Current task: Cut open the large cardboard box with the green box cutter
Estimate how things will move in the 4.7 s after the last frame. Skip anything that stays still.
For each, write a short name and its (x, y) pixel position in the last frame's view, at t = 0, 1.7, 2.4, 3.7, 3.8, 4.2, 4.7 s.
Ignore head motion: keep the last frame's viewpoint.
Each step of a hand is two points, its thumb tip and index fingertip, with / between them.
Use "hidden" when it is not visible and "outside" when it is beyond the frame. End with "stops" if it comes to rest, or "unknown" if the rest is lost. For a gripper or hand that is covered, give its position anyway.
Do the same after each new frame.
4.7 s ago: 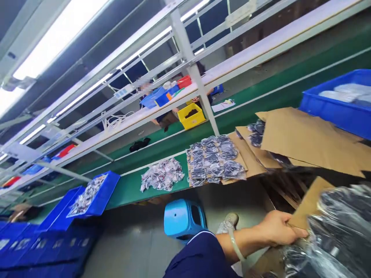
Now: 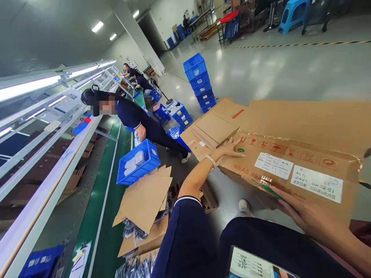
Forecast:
large cardboard box: (293, 166) (286, 163) (286, 163) (290, 165) (291, 166) (289, 166) (292, 166)
green box cutter: (270, 191) hidden (245, 177) (291, 163) (295, 162) (284, 158) (296, 161)
left hand: (245, 157)/(242, 138) (247, 155)/(241, 139) (247, 154)/(241, 138) (255, 185)/(255, 179) (257, 194)/(257, 187) (257, 196)/(256, 189) (255, 191)/(252, 191)

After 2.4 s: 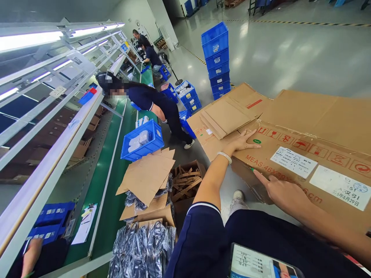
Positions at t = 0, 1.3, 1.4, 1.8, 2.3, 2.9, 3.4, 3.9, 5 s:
large cardboard box: (304, 162) (311, 165) (310, 166) (307, 166) (310, 167) outside outside outside outside
green box cutter: (254, 171) (313, 163) (318, 162) (305, 157) (320, 162) outside outside outside outside
left hand: (261, 147)/(256, 130) (263, 180)/(264, 174) (263, 188)/(264, 181) (262, 191)/(262, 184) (260, 185)/(257, 184) outside/(370, 189) outside outside outside

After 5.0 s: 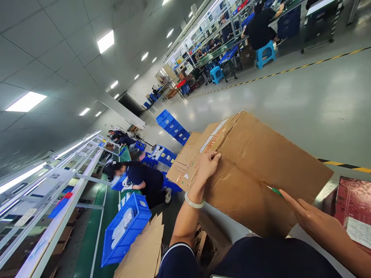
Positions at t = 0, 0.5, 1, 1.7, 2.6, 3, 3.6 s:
large cardboard box: (255, 171) (247, 172) (225, 189) (222, 194) (223, 188) (222, 185) (223, 184)
green box cutter: (275, 191) (298, 176) (326, 158) (305, 160) (295, 171) (293, 199) (270, 183)
left hand: (220, 154)/(214, 162) (188, 150)/(189, 154) (165, 184)/(166, 181) (163, 192)/(163, 188) (166, 189)/(167, 188) (169, 185)/(169, 186) (173, 189)/(173, 192)

